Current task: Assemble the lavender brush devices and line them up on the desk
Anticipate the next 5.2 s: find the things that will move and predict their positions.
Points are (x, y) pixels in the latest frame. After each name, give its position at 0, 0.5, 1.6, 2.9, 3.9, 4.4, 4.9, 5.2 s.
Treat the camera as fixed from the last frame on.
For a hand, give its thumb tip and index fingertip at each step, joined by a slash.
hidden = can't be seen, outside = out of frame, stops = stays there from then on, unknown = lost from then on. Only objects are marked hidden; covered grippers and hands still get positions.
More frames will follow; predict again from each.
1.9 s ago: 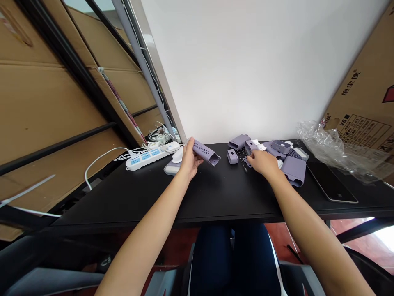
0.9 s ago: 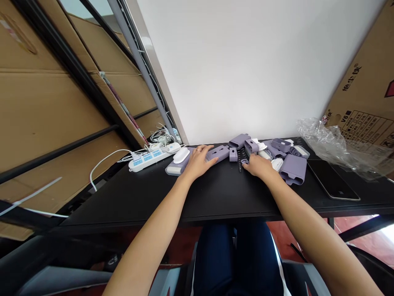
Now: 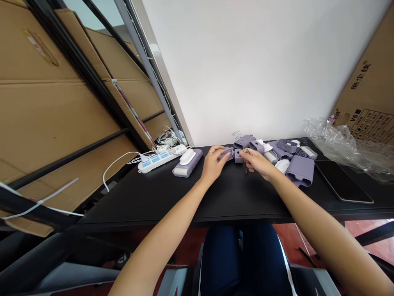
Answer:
metal spring with lavender plate: (230, 150) (225, 153) (229, 154) (232, 156) (235, 160) (232, 159) (249, 146) (248, 152)
left hand: (228, 154)/(228, 154) (223, 153)/(220, 144) (225, 155)/(227, 150) (231, 159)/(234, 152) (229, 160)/(233, 154) (230, 154)/(230, 147) (223, 164)/(217, 152) (222, 166)/(213, 148)
right hand: (239, 151)/(241, 157) (237, 156)/(236, 154) (235, 162)/(232, 158) (233, 162)/(236, 166) (237, 156)/(234, 159) (232, 163)/(228, 156) (255, 141)/(251, 142) (250, 148)/(247, 148)

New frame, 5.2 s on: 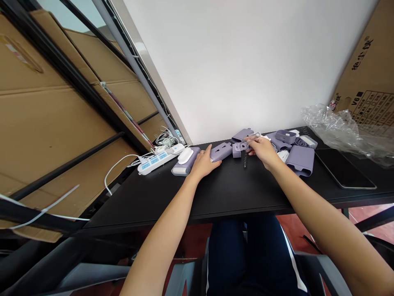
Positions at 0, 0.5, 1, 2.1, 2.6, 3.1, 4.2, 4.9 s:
metal spring with lavender plate: (244, 146) (235, 153) (217, 149) (223, 176) (222, 176) (222, 176) (223, 175) hidden
lavender end cap with hole: (236, 150) (236, 150) (236, 150) (234, 143) (235, 142) (235, 144) (231, 151) (226, 150)
left hand: (221, 162)/(210, 145) (236, 157)/(236, 144) (223, 149)/(220, 143) (232, 156)/(230, 166) (232, 156)/(228, 166) (232, 156)/(228, 166) (231, 156)/(230, 165) (215, 144)/(217, 144)
right hand: (248, 142)/(244, 142) (242, 151)/(240, 148) (234, 157)/(236, 152) (237, 145)/(237, 138) (237, 146)/(237, 138) (237, 146)/(237, 139) (232, 156)/(231, 146) (249, 132)/(253, 127)

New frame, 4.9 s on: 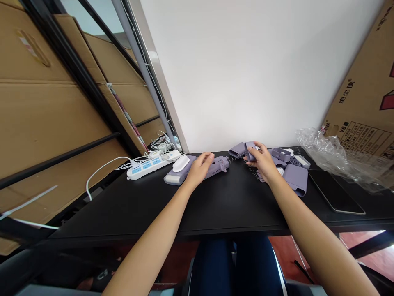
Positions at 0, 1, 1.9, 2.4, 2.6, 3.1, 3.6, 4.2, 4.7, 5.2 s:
lavender perforated device body: (213, 168) (218, 162) (220, 163) (221, 165) (222, 164) (225, 165) (225, 165) (225, 165) (225, 166) (218, 167)
lavender end cap with hole: (251, 150) (261, 147) (262, 143) (254, 146) (248, 149) (240, 157) (240, 156) (244, 155) (240, 157) (249, 155)
left hand: (214, 155)/(215, 156) (218, 173)/(216, 154) (220, 174)/(219, 149) (220, 175)/(224, 151) (222, 175)/(224, 150) (225, 177)/(227, 152) (226, 176)/(227, 152) (225, 177)/(225, 152) (226, 177)/(226, 153) (220, 178)/(220, 154)
right hand: (248, 147)/(252, 143) (258, 143)/(263, 139) (258, 144)/(268, 134) (250, 145)/(256, 136) (244, 149)/(249, 139) (239, 152)/(239, 147) (241, 151)/(239, 145) (244, 150)/(243, 145) (242, 152)/(241, 146) (249, 150)/(250, 145)

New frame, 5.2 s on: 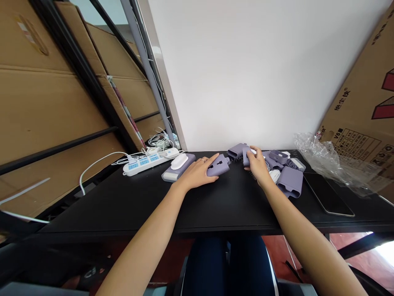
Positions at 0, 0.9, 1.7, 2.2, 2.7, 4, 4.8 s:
lavender perforated device body: (217, 166) (197, 154) (195, 153) (212, 157) (218, 161) (222, 164) (200, 156)
white oval brush head: hidden (256, 154) (257, 144) (229, 153) (228, 158) (230, 161) (200, 148)
left hand: (218, 177)/(218, 154) (197, 146)/(199, 150) (188, 148)/(200, 146) (212, 151)/(211, 150) (216, 151)/(219, 143) (222, 153)/(226, 144) (195, 148)/(204, 149)
right hand: (248, 151)/(249, 147) (263, 155)/(261, 155) (267, 139)/(266, 147) (225, 162)/(232, 157) (227, 160)/(229, 149) (231, 156)/(228, 156) (236, 166)/(243, 163)

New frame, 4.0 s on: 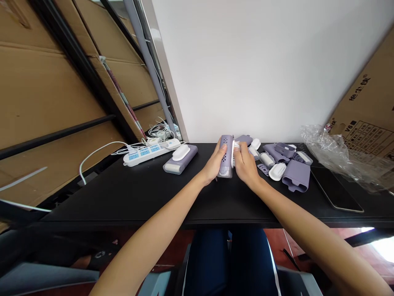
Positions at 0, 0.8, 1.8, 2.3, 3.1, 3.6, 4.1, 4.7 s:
lavender perforated device body: (226, 156) (203, 147) (217, 156) (223, 165) stops
lavender end cap with hole: hidden (240, 162) (264, 139) (262, 139) (269, 134) (269, 134) (268, 134) (265, 135)
white oval brush head: (235, 153) (203, 140) (214, 153) (221, 163) stops
left hand: (227, 145)/(230, 135) (197, 139)/(206, 140) (212, 142)/(216, 146) (223, 150)/(223, 159) stops
right hand: (235, 148)/(232, 148) (240, 159)/(247, 156) (267, 136)/(269, 141) (265, 136)/(267, 141) (264, 135)/(272, 131) (263, 136)/(271, 130) (264, 136)/(271, 130) (265, 133)/(269, 133)

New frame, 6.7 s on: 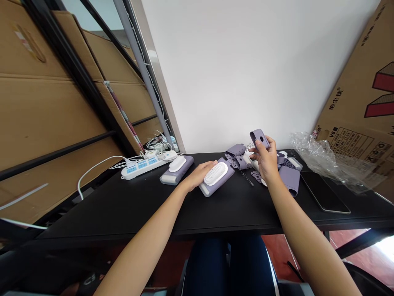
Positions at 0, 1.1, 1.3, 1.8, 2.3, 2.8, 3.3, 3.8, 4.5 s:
lavender end cap with hole: (259, 140) (252, 145) (248, 147) (244, 148) (240, 152) (236, 154) (231, 157) stops
right hand: (257, 140)/(263, 137) (248, 145)/(253, 143) (245, 147)/(249, 144) (244, 147)/(244, 144) (240, 151)/(238, 148) (235, 155)/(234, 150) (231, 159)/(231, 153) (232, 158)/(231, 154) (234, 157)/(231, 153)

